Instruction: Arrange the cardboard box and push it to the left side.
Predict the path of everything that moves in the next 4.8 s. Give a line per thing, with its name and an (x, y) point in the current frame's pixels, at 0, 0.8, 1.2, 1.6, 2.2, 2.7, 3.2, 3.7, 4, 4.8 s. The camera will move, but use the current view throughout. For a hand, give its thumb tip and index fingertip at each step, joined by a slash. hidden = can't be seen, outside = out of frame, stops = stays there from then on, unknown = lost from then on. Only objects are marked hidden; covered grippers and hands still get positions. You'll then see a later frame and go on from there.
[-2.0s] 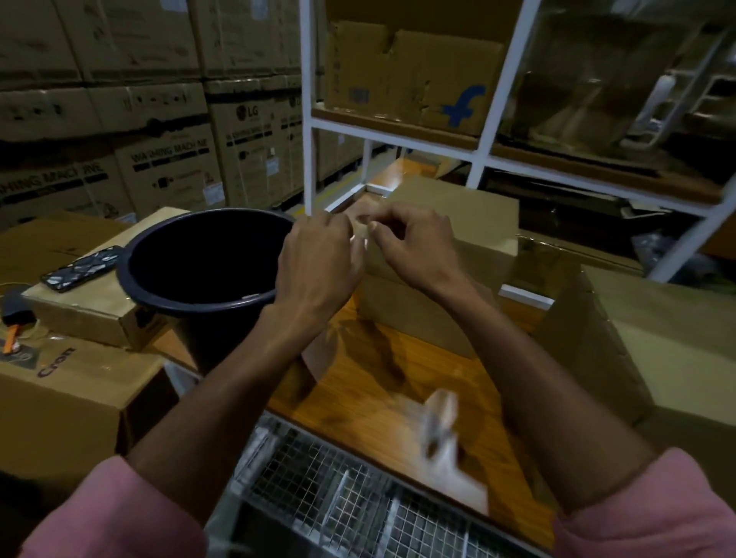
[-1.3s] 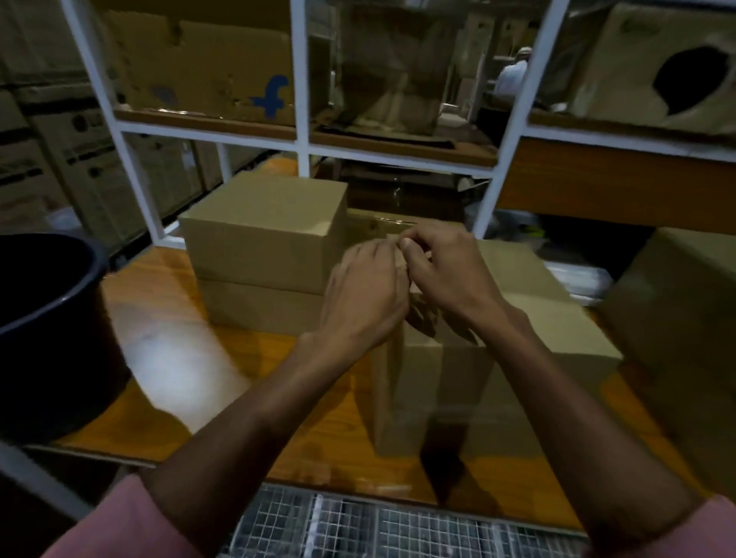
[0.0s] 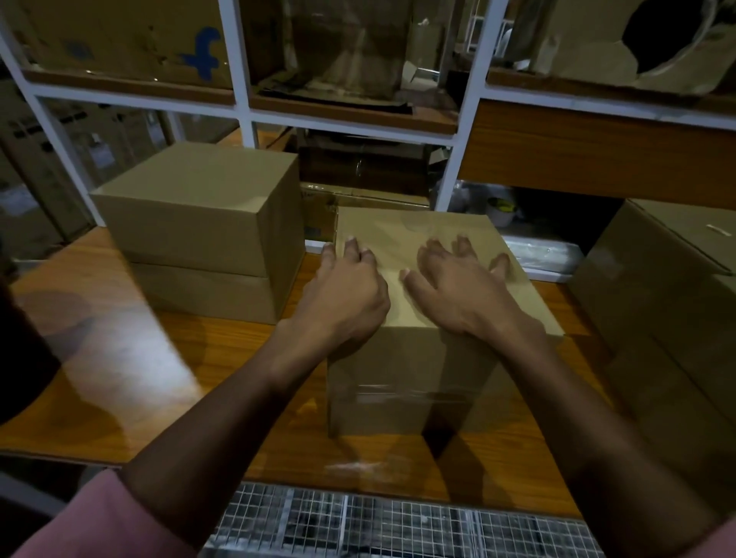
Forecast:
plain brown cardboard box: (425, 326) (426, 325) (426, 324) (424, 323) (424, 321) (426, 324) (427, 322) (423, 318) (390, 292) (354, 254)
left hand: (378, 275)/(363, 248) (379, 273)/(366, 248) (379, 273)/(368, 249) (376, 272)/(367, 252) (382, 272)/(372, 254) (383, 274)/(372, 254) (387, 269)/(376, 252) (414, 320)/(372, 261) (362, 308)/(342, 240) (275, 242)/(258, 204)
right hand: (403, 269)/(414, 252) (418, 267)/(421, 268) (398, 269)/(414, 245) (403, 262)/(415, 258) (423, 272)/(427, 267) (405, 283)/(406, 281) (420, 288)/(409, 270) (466, 356)/(471, 277) (424, 320)/(438, 255) (365, 258)/(377, 213)

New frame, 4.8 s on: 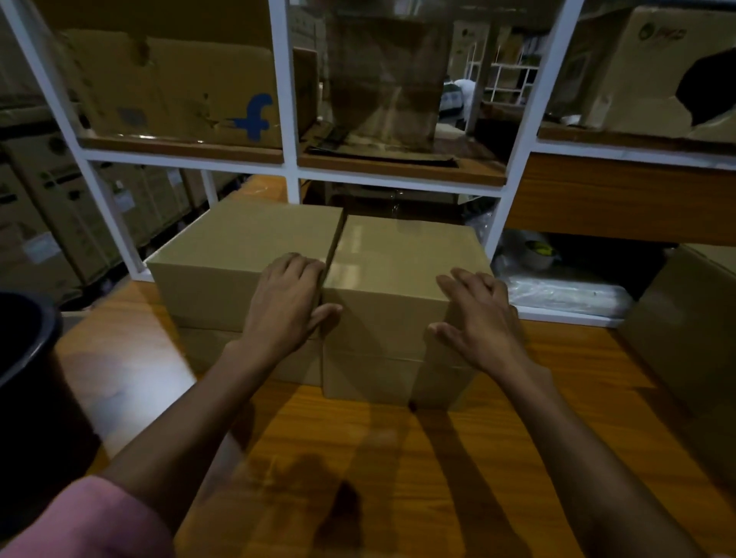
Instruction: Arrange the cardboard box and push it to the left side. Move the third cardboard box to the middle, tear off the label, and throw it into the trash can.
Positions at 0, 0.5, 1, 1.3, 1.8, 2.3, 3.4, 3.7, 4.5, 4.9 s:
plain brown cardboard box: (403, 307) (405, 300) (402, 299) (386, 298) stops
left hand: (340, 308)/(321, 268) (328, 288)/(321, 273) (324, 289)/(317, 274) (307, 287)/(301, 273) (309, 289)/(304, 273) (403, 302)/(389, 264) outside outside outside (681, 428)/(650, 398)
right hand: (433, 321)/(443, 273) (432, 312)/(441, 266) (431, 311)/(435, 266) (415, 308)/(418, 266) (416, 313)/(423, 270) (428, 295)/(441, 260) outside outside outside (709, 446)/(687, 372)

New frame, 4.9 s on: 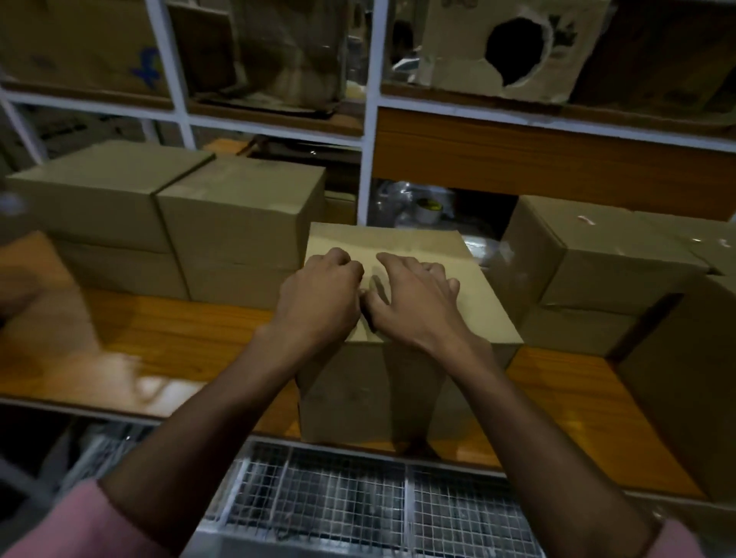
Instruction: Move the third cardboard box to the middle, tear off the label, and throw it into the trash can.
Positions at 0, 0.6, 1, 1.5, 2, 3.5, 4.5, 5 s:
plain brown cardboard box: (399, 337) (318, 324) (319, 322) (324, 324) (319, 323) (196, 286) (196, 286) hidden
small orange and white label: (729, 318) (729, 318) (359, 273) (355, 275) (359, 274) (43, 224) outside outside
left hand: (360, 282)/(359, 269) (311, 259)/(315, 254) (311, 259)/(317, 253) (310, 260)/(314, 256) (312, 259)/(316, 253) outside outside outside
right hand: (364, 288)/(380, 249) (361, 259)/(344, 246) (353, 258)/(339, 256) (342, 259)/(338, 258) (356, 256)/(348, 251) (19, 212)/(18, 209) outside outside

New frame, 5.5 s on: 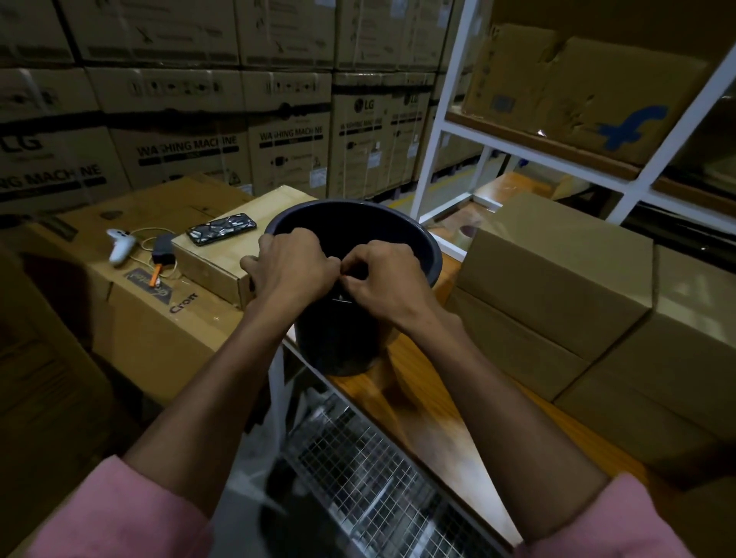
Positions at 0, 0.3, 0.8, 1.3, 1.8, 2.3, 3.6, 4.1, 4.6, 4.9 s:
small white label scrap: (342, 299) (342, 299) (342, 299) (342, 299) (342, 299) (342, 299) (367, 324) (359, 310) hidden hidden
left hand: (328, 252)/(321, 267) (325, 252)/(319, 267) (322, 249)/(316, 266) (320, 244)/(315, 249) (318, 243)/(315, 260) (329, 243)/(326, 249) (345, 265)/(351, 255) (348, 263)/(354, 253) (352, 263)/(356, 255) (356, 264)/(357, 258)
right hand: (341, 272)/(341, 262) (341, 272)/(340, 271) (336, 270)/(336, 275) (339, 289)/(337, 289) (340, 286)/(330, 291) (342, 251)/(343, 242) (375, 289)/(371, 295) (374, 280)/(375, 296) (374, 292)/(376, 305) (377, 299)/(375, 312)

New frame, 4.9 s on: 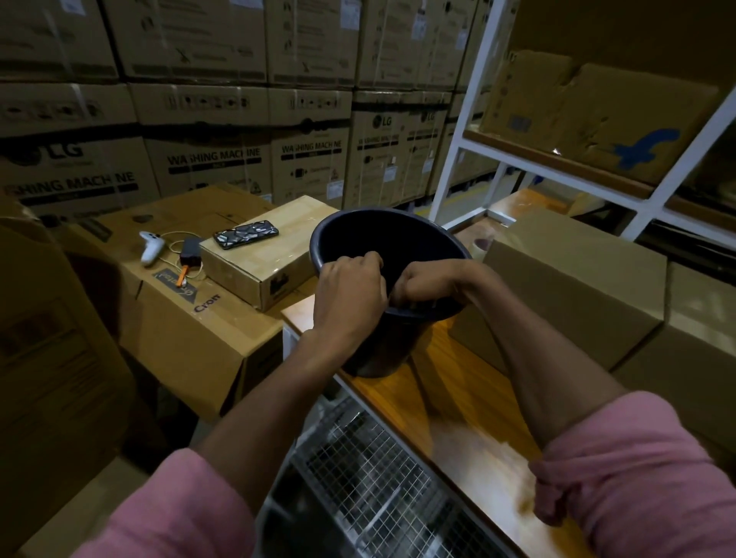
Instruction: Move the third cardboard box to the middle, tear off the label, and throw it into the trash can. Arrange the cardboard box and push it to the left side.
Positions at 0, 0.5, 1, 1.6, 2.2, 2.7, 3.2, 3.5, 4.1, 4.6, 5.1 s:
left hand: (378, 268)/(379, 262) (378, 256)/(376, 251) (429, 274)/(413, 257) outside outside outside outside outside outside outside outside
right hand: (396, 302)/(394, 315) (403, 257)/(399, 254) (455, 233)/(454, 241) outside outside outside outside outside outside outside outside

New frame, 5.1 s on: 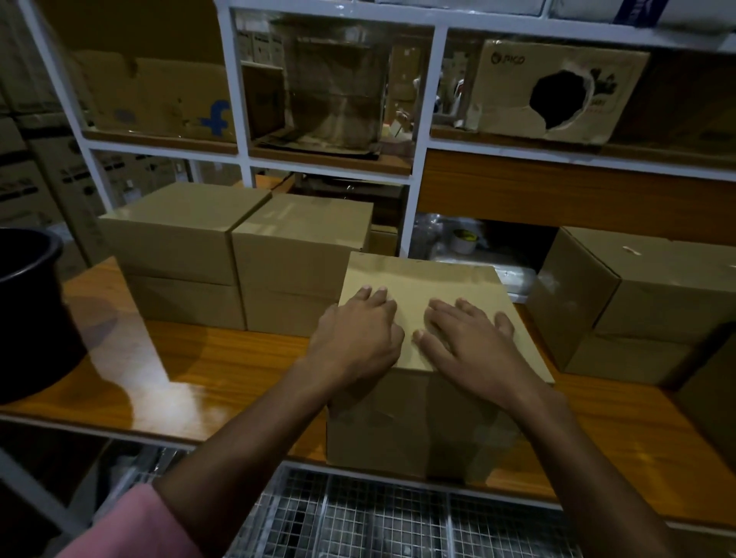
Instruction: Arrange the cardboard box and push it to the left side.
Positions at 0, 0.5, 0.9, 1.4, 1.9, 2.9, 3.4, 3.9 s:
plain brown cardboard box: (428, 366) (439, 361) (458, 351) (458, 344) (459, 334) (427, 274) (419, 269) (415, 269)
left hand: (394, 321)/(391, 303) (406, 305)/(392, 318) (433, 346)/(409, 304) (433, 351)/(408, 299) (420, 342)/(400, 282) (354, 245)/(339, 232) (307, 221)/(294, 223) (273, 223)/(243, 221)
right hand: (417, 329)/(421, 314) (431, 374)/(448, 308) (461, 366)/(476, 301) (475, 362)/(493, 306) (489, 365)/(516, 307) (456, 294)/(473, 251) (446, 289)/(465, 246) (444, 290)/(462, 247)

